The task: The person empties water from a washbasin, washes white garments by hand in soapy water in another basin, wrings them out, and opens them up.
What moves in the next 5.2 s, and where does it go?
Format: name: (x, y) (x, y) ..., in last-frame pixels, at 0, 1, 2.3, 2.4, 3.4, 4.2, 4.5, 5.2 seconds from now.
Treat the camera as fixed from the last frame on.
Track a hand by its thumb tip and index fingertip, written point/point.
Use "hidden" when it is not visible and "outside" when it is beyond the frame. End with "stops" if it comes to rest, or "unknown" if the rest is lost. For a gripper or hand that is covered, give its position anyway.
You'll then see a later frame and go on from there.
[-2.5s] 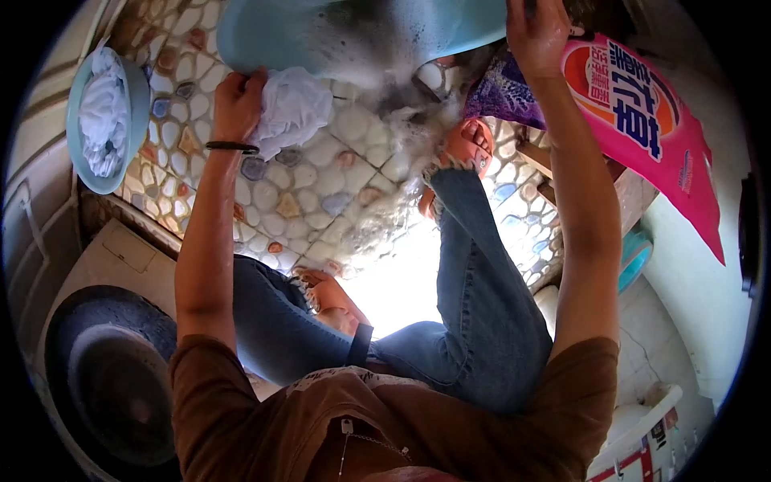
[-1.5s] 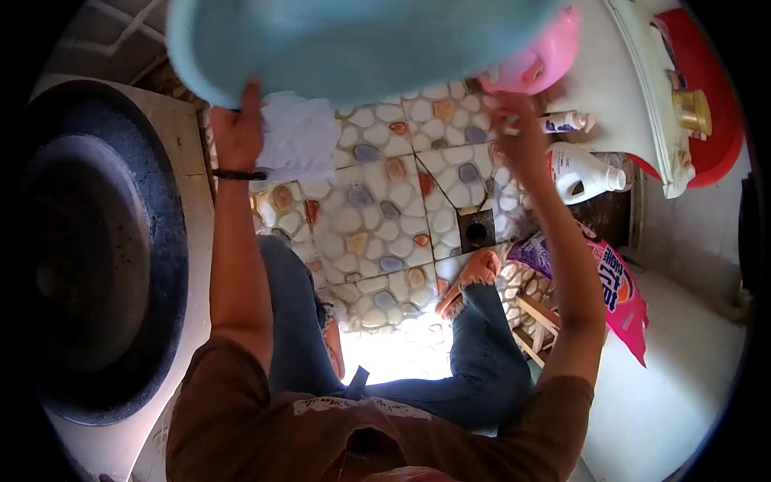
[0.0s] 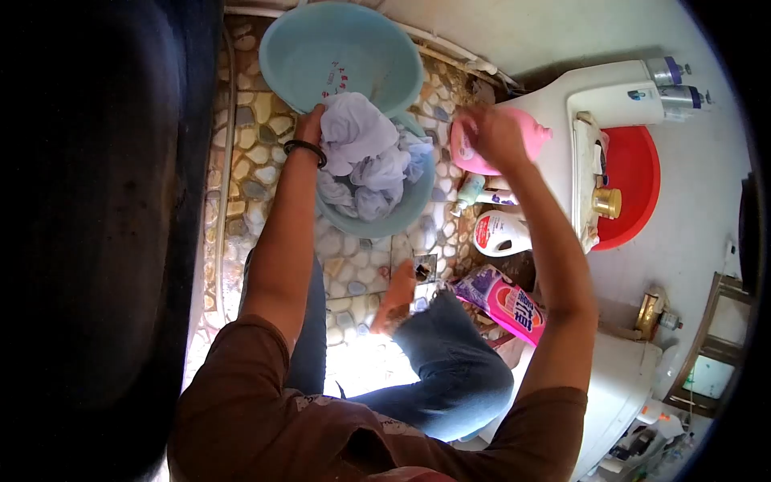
light blue washbasin with red print: (341, 60) (349, 66) (333, 35) (329, 57) (314, 38) (325, 56) (340, 55) (312, 71)
white garment: (355, 130) (358, 140) (314, 141) (308, 151) (335, 130) (302, 146) (322, 146) (311, 132)
left hand: (321, 105)/(331, 111) (330, 109)/(338, 112) (286, 86)/(291, 83) (279, 92)/(284, 88) (314, 78)/(316, 66) (280, 102)/(281, 98) (294, 104)/(303, 104) (286, 103)/(306, 99)
right hand: (466, 122)/(466, 115) outside (386, 80)/(372, 75) (394, 92)/(385, 88) (368, 83)/(355, 86) (372, 79)/(372, 82) (389, 76)/(399, 71) (406, 97)/(420, 90)

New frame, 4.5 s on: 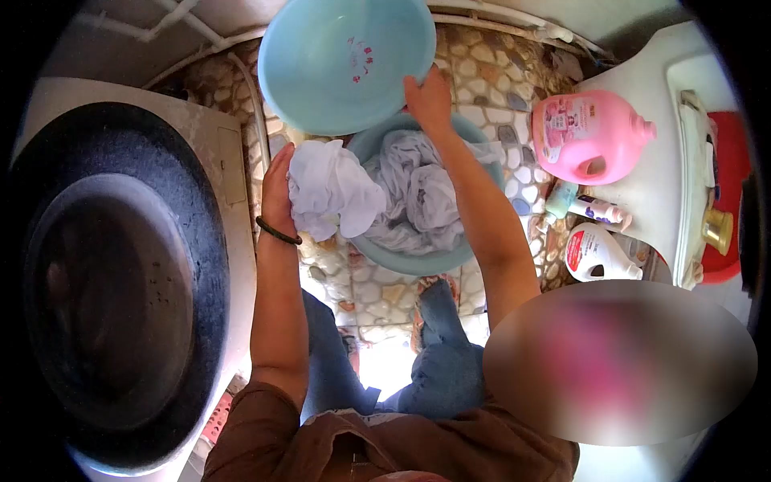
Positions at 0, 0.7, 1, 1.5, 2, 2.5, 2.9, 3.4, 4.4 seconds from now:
light blue washbasin with red print: (347, 63) (355, 154) stops
blue-green washbasin: (422, 193) (422, 193) (418, 192) (423, 215) (423, 236) stops
white garment: (333, 189) (300, 188) (303, 164) (419, 204) (425, 238) (410, 211) (413, 223) (423, 234) (492, 235)
left hand: (286, 151)/(302, 144) (260, 165)/(285, 150) (261, 154)/(291, 139) (428, 231)/(417, 172) (425, 260)/(406, 220) (414, 235)/(394, 224) (393, 215)/(383, 206) (426, 232)/(401, 212) (391, 228)/(366, 219)
right hand: (407, 77)/(424, 65) (445, 97)/(464, 83) (488, 185)/(501, 182) (479, 250)/(493, 251) (473, 299)/(484, 296) (423, 206)/(424, 186) (425, 227)/(428, 211) (432, 225)/(427, 206) (529, 219)/(525, 195)

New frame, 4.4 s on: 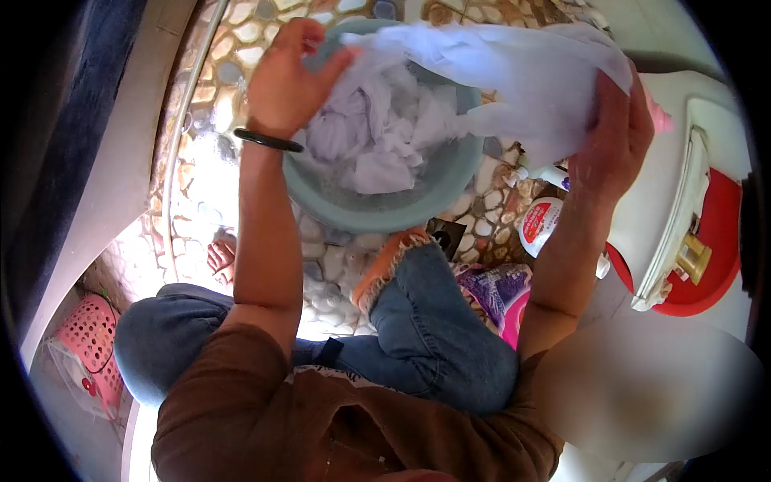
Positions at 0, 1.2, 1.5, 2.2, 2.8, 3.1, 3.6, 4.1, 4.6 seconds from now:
white garment: (524, 84) (394, 90) (387, 110) (549, 85) (384, 112) (377, 87) (394, 91) (583, 104) (707, 246)
left hand: (355, 53)/(322, 36) (386, 79)/(363, 38) (392, 129)/(375, 78) (434, 87)/(417, 65) (531, 123)/(515, 43) (364, 95)/(362, 80) (332, 93)/(338, 70) (450, 93)/outside unknown
right hand: (601, 65)/(597, 38) (412, 59)/(412, 45) (406, 97)/(408, 89) unknown

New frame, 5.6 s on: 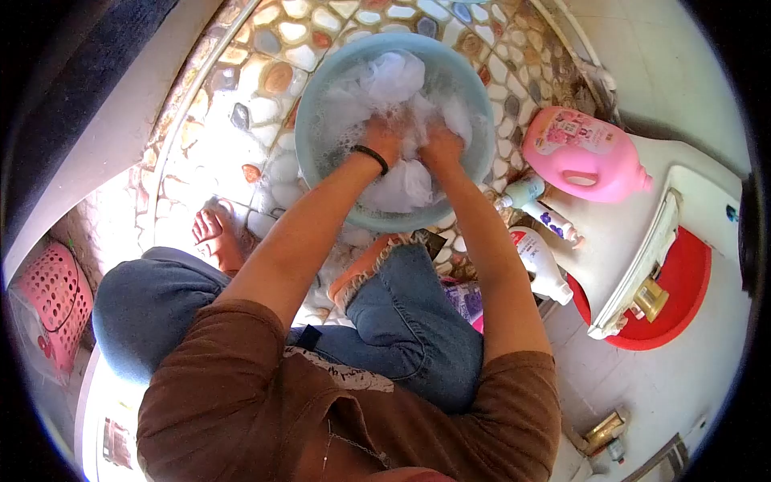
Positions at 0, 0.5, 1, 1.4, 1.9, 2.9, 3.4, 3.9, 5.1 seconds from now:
white garment: (410, 133) (556, 187) (602, 204) (446, 115) (412, 137) (694, 224) (474, 116) (489, 134) (492, 135)
left hand: (401, 146)/(400, 114) (483, 169)/(478, 136) (572, 180)/(579, 134) (451, 124)/(458, 86) (410, 146)/(404, 124) (475, 120)/(470, 100) (457, 98)/(481, 87) (479, 124)/(487, 114) (482, 102)/(485, 84)
right hand: (421, 134)/(427, 125) (657, 193)/(652, 170) (650, 201)/(681, 160) (448, 149)/(462, 118) (419, 140)/(423, 128) unknown

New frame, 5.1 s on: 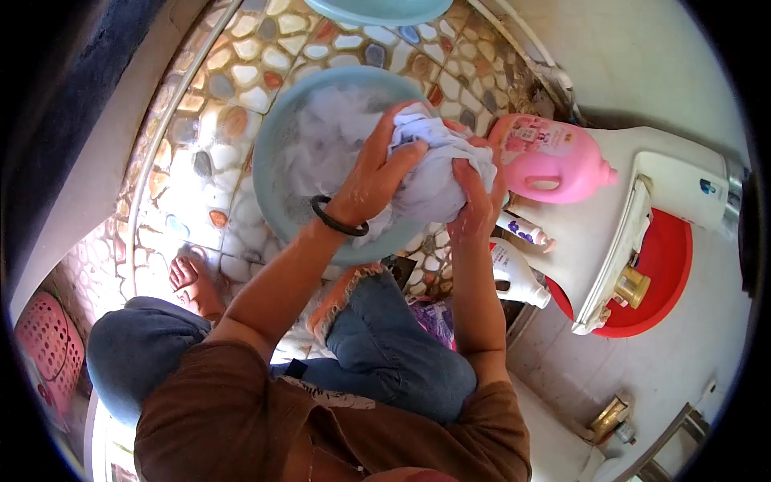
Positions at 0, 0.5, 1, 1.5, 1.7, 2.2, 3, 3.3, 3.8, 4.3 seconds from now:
white garment: (434, 166) (398, 173) (398, 184) (500, 209) (671, 97) hidden hidden hidden hidden hidden
white garment: (328, 142) (328, 142) (328, 142) (328, 142) (328, 142) (354, 151) (423, 177) (454, 184) (397, 161) (425, 169)
left hand: (419, 136)/(423, 114) (388, 115)/(419, 118) (399, 157)/(394, 156) (498, 203)/(492, 157) (420, 112)/(404, 85) unknown
right hand: (463, 162)/(465, 134) (391, 198)/(421, 182) (402, 165)/(410, 163) (550, 208)/(537, 167) unknown

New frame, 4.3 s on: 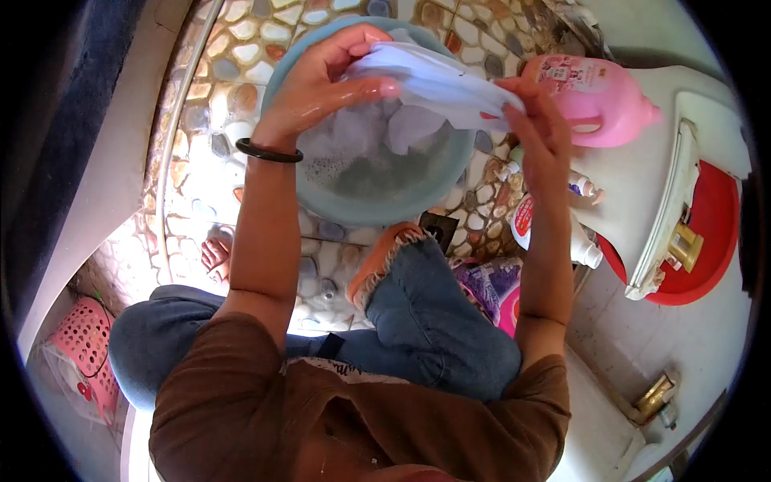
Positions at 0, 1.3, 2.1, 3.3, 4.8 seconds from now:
white garment: (422, 90) (419, 86) (402, 80) (380, 100) (442, 56)
left hand: (392, 76)/(396, 58) (399, 63)/(391, 76) (336, 34)/(355, 28) (384, 82)/(380, 70) (446, 17)/(466, 23)
right hand: (509, 111)/(503, 86) (481, 35)/(470, 43) (467, 44)/(460, 23) (401, 75)/(395, 64) (567, 142)/(544, 131)

